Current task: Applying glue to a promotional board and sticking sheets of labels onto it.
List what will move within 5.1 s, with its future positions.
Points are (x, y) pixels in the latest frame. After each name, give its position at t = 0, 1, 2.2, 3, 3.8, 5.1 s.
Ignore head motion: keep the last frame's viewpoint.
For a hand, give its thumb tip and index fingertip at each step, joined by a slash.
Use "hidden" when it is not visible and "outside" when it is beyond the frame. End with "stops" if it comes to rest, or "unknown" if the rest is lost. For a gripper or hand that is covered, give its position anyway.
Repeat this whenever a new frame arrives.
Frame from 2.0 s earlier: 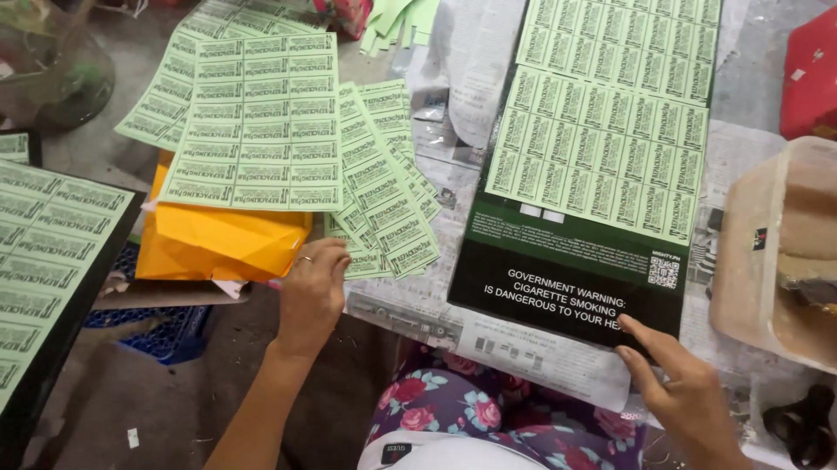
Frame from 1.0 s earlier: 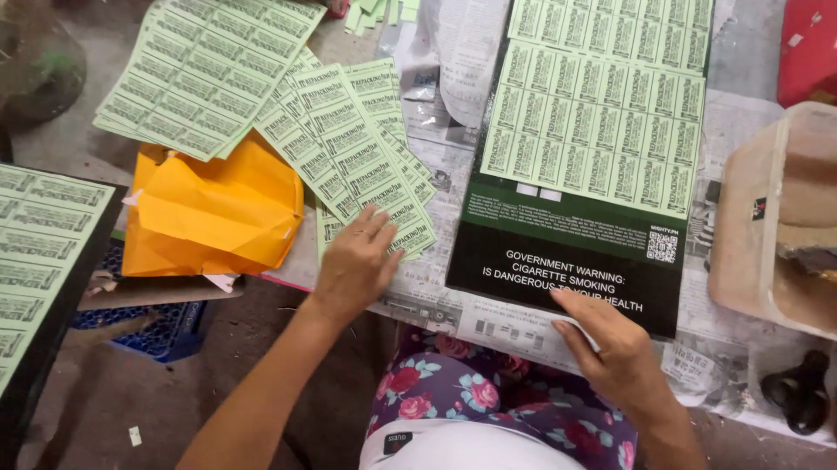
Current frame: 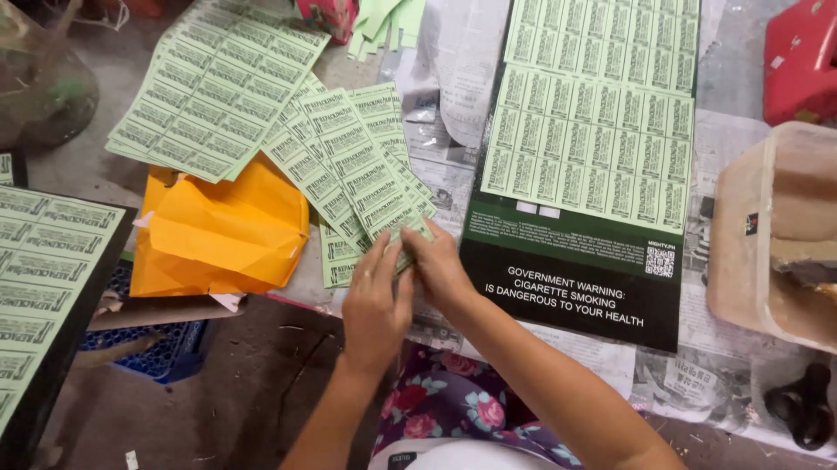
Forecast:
green label strip: (366, 170) (551, 219) (405, 281) (577, 238) stops
left hand: (406, 269)/(402, 255) (417, 221)/(410, 207) (288, 299)/(272, 245) (482, 224)/(474, 203) (503, 238)/(509, 223) (503, 238)/(503, 231)
right hand: (398, 237)/(395, 237) (699, 243)/(678, 218) (541, 243)/(530, 233) (663, 271)/(692, 242) (629, 275)/(636, 253) (605, 262)/(618, 244)

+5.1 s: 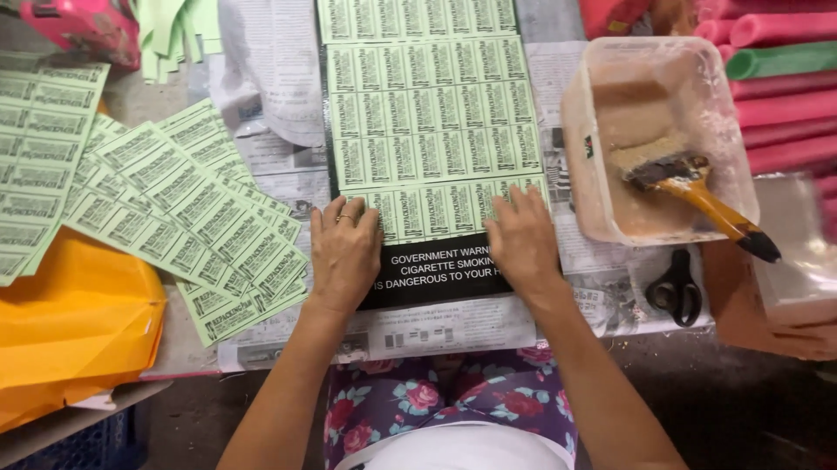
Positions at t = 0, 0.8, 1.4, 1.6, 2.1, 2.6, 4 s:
green label strip: (199, 206) (199, 206) (199, 206) (199, 206) (202, 209) (192, 201) (298, 308)
left hand: (379, 232)/(375, 225) (240, 300)/(233, 300) (287, 283)/(275, 279) (294, 282)/(274, 267) (294, 291)/(263, 263) (252, 283)/(252, 278) (233, 375)/(260, 350)
right hand: (482, 223)/(488, 201) (518, 251)/(516, 223) (402, 312)/(388, 294) (339, 297)/(323, 273) (282, 265)/(281, 227) (270, 261)/(270, 227) (405, 323)/(389, 312)

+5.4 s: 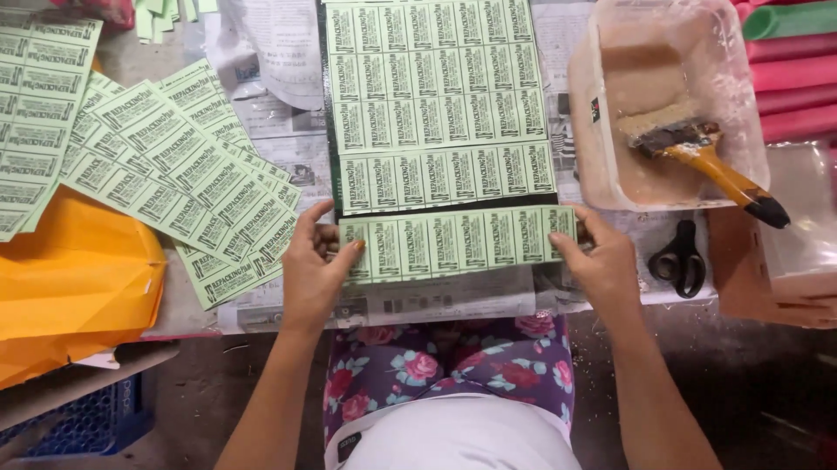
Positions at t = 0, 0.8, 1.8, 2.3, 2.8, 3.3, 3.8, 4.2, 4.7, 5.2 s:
left hand: (359, 249)/(330, 204) (369, 234)/(355, 201) (379, 261)/(378, 246) (375, 246)/(374, 229) (374, 249)/(368, 222) (355, 266)/(333, 215) (293, 283)/(274, 251) (303, 280)/(295, 255) (344, 240)/(338, 223) (342, 231)/(336, 214)
right hand: (550, 247)/(560, 215) (547, 231)/(560, 196) (522, 238)/(518, 219) (519, 238)/(517, 219) (505, 240)/(501, 223) (479, 257)/(482, 234) (412, 268)/(402, 242) (414, 265)/(405, 229) (415, 262)/(405, 214) (378, 252)/(368, 212)

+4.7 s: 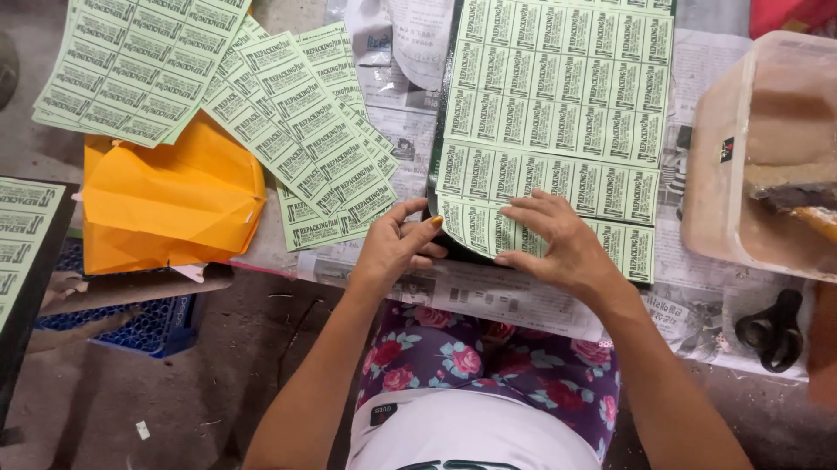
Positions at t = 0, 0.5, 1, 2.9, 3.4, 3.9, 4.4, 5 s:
glue brush with yellow handle: (811, 209) (811, 209) (811, 209) (811, 209) (833, 206) (816, 167) outside outside
left hand: (437, 221)/(428, 203) (441, 212)/(430, 195) (459, 121)/(448, 113) (181, 200)/(78, 170) (456, 122)/(448, 85) (445, 121)/(442, 86) stops
right hand: (498, 260)/(499, 210) (467, 240)/(466, 200) (505, 333)/(494, 304) outside outside outside outside outside

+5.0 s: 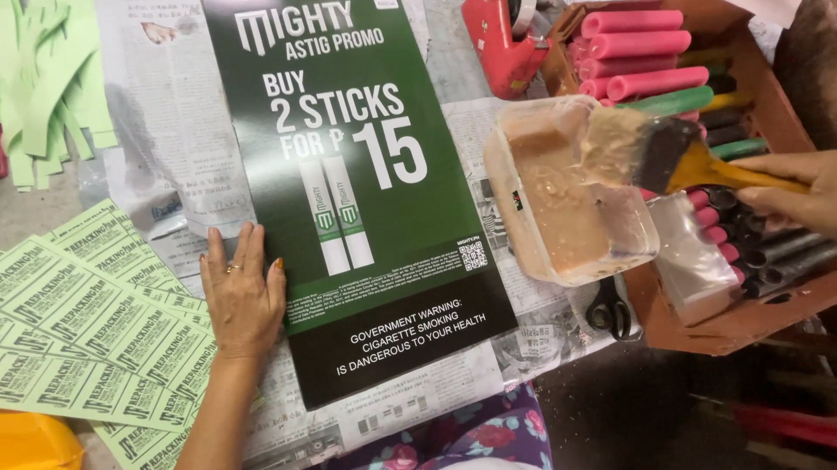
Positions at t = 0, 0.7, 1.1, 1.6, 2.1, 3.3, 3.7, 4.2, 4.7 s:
glue brush with yellow handle: (687, 158) (634, 42) (349, 76) (327, 24) (294, 74) (250, 26) (349, 18) (378, 74) (390, 28)
left hand: (279, 263)/(257, 226) (283, 264)/(264, 226) (284, 269)/(253, 230) (285, 268)/(250, 232) (289, 268)/(239, 226) (287, 270)/(241, 226) stops
right hand: (741, 191)/(729, 161) (651, 60)/(637, 34) (385, 95)/(376, 80) (365, 56)/(371, 56) (328, 93)/(327, 89) (269, 59)/(275, 40) (372, 50)/(364, 31) (427, 101)/(408, 90) (425, 52)/(416, 39)

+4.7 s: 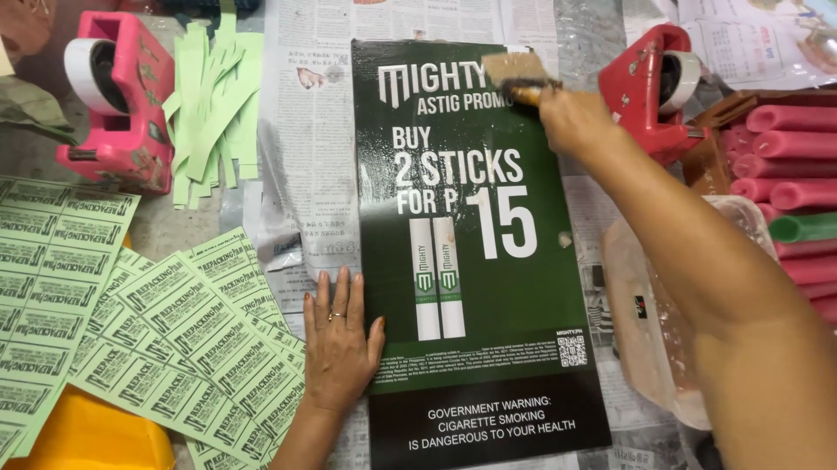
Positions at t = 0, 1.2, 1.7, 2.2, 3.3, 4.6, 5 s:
glue brush with yellow handle: (526, 91) (464, 280) (498, 279) (430, 307) (440, 452) (602, 444) outside
fanned pile of green label strips: (194, 350) (232, 381) (232, 400) (224, 401) stops
left hand: (381, 321)/(358, 274) (244, 334)/(229, 318) (272, 380)/(219, 332) outside/(384, 465) outside/(342, 469) outside outside
right hand: (558, 120)/(551, 105) (509, 322)/(496, 284) (530, 322)/(513, 293) (471, 336)/(457, 319) outside/(468, 458) outside outside

